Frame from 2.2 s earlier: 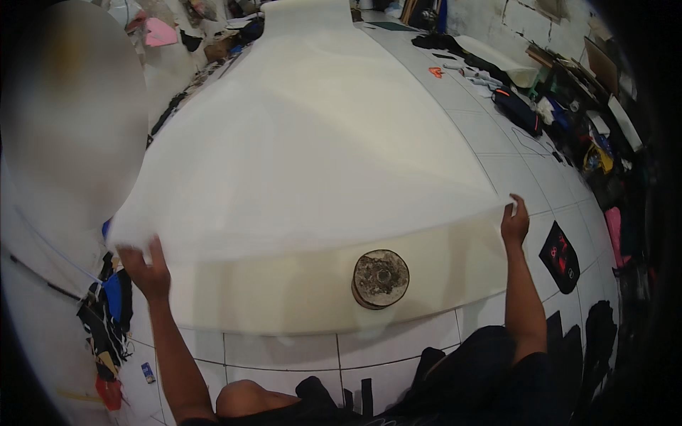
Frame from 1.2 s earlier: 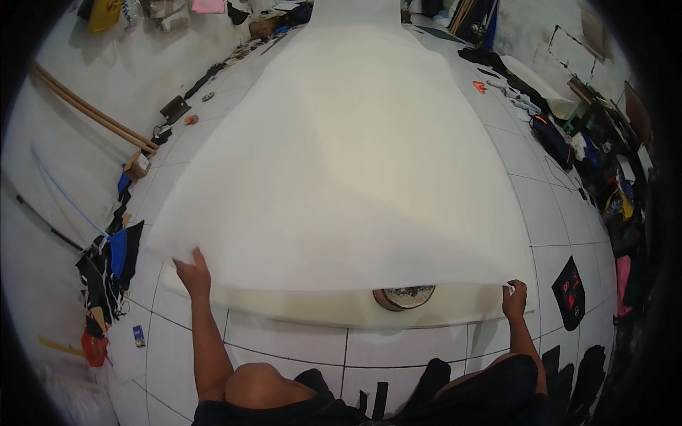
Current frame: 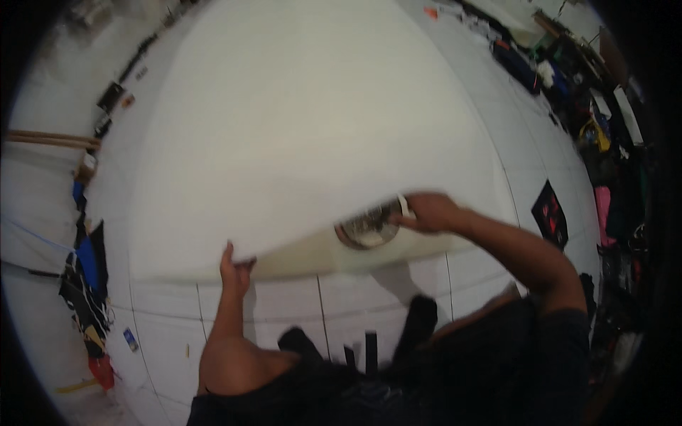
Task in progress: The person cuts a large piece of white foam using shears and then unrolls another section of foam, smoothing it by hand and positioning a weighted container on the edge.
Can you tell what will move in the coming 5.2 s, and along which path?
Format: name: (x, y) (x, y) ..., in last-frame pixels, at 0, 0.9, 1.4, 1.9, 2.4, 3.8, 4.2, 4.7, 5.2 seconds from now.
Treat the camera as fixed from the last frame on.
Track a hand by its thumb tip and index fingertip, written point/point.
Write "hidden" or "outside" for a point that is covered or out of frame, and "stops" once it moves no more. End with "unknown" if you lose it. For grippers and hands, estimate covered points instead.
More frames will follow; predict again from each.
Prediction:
large white foam sheet: (304, 117) (318, 179) (318, 185) (349, 154) (374, 120) (375, 143) (379, 144) (379, 141) (383, 137)
cement-filled red tin can: (370, 225) (384, 302) (387, 298) stops
left hand: (227, 244)/(236, 240) (246, 254)/(253, 260) (246, 255)/(250, 264) (243, 255)/(247, 260) (188, 228)/(194, 227) (229, 271)/(233, 270) (226, 268)/(233, 269) (226, 269)/(232, 269) (223, 266)/(228, 266)
right hand: (394, 220)/(401, 206) (397, 310)/(400, 293) (405, 316)/(407, 300) (462, 225)/(475, 242) (507, 165)/(511, 167) (496, 238)/(492, 242) (496, 235)/(494, 246) (506, 231)/(512, 237) (511, 222)/(514, 223)

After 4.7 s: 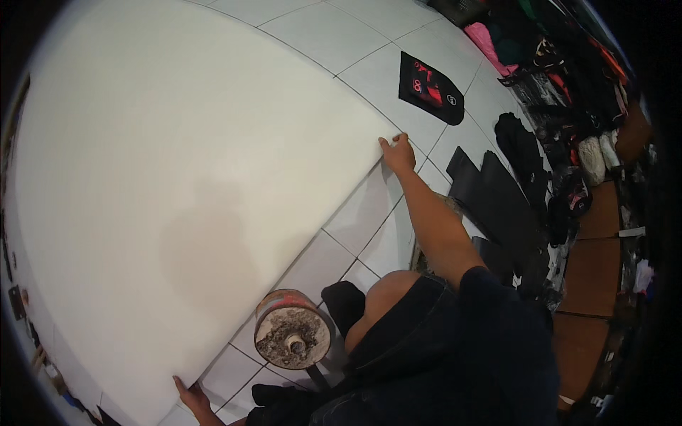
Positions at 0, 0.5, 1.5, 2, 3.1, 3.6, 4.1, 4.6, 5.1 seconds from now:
large white foam sheet: (170, 170) (172, 163) (182, 161) (188, 171) (172, 251) (103, 290) (102, 297) (80, 62) (80, 62)
left hand: (174, 377)/(179, 369) (171, 377)/(175, 370) (175, 380)/(179, 374) (173, 381)/(178, 375) (180, 374)/(184, 370) (139, 410)/(144, 417) (152, 401)/(159, 410) (206, 366)/(178, 361) (213, 361)/(191, 353)
right hand: (383, 140)/(395, 139) (384, 124)/(389, 122) (387, 123)/(391, 122) (392, 130)/(393, 127) (308, 235)/(289, 217) (319, 235)/(293, 215) (317, 231)/(298, 205) (309, 239)/(294, 210) (289, 353)/(265, 334)

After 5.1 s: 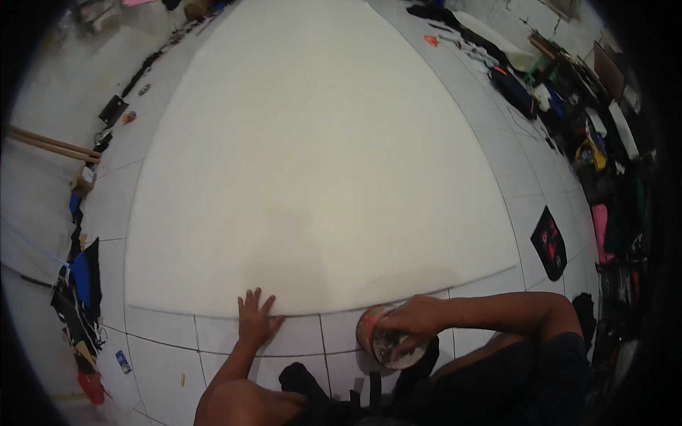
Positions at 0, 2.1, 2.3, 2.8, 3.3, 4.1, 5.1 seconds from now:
cement-filled red tin can: (390, 335) (382, 268) stops
left hand: (282, 319)/(272, 298) (189, 261)/(202, 213) (441, 105)/(420, 74) (506, 121)/(479, 115) outside outside outside
right hand: (395, 343)/(383, 321) (568, 421)/outside (601, 350)/(597, 361) (615, 183)/(613, 192) (586, 142)/(588, 147) (497, 21)/(499, 24) outside

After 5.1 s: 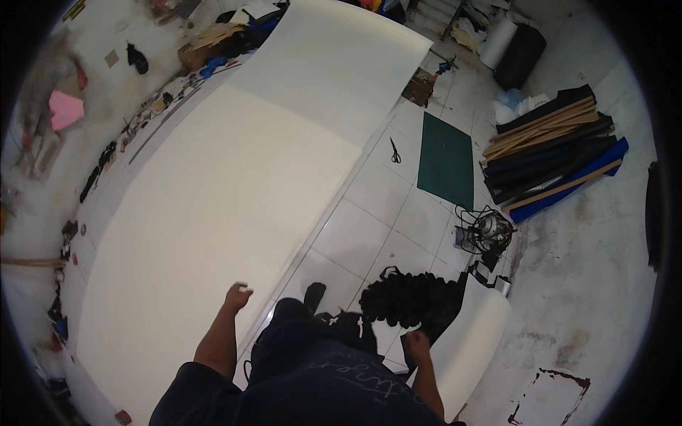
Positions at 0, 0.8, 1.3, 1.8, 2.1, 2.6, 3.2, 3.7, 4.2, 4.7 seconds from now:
large white foam sheet: (224, 192) (224, 192) (224, 192) (224, 192) (224, 192) (224, 192) (315, 167) (317, 163) (311, 175) (327, 163)
left hand: (262, 289)/(256, 285) (352, 222)/(350, 231) (408, 167)/(404, 169) (463, 177)/(467, 178) (448, 222)/(454, 218) (335, 219)/(333, 224) (316, 220)/(319, 224) (307, 228)/(311, 230) (316, 233)/(319, 235) (317, 242)/(317, 242)
right hand: (420, 334)/(421, 336) (483, 172)/(483, 175) (437, 131)/(433, 130) (461, 124)/(467, 125) (435, 124)/(441, 130) (382, 127)/(386, 136) (373, 98)/(368, 100) (377, 82)/(372, 82) (380, 123)/(380, 125) (383, 131)/(386, 134)

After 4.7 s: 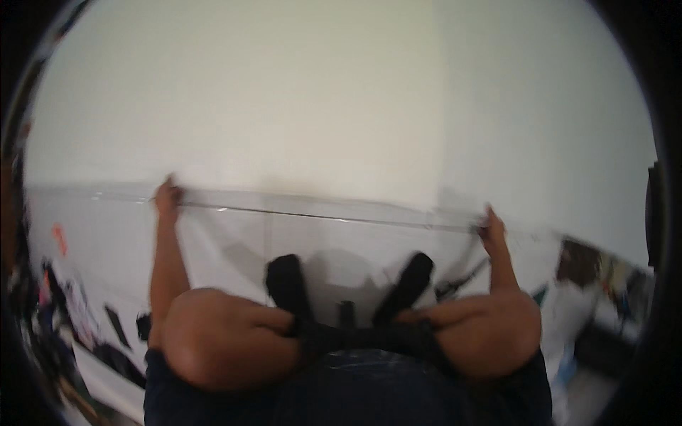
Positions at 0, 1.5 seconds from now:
large white foam sheet: (336, 101) (251, 21)

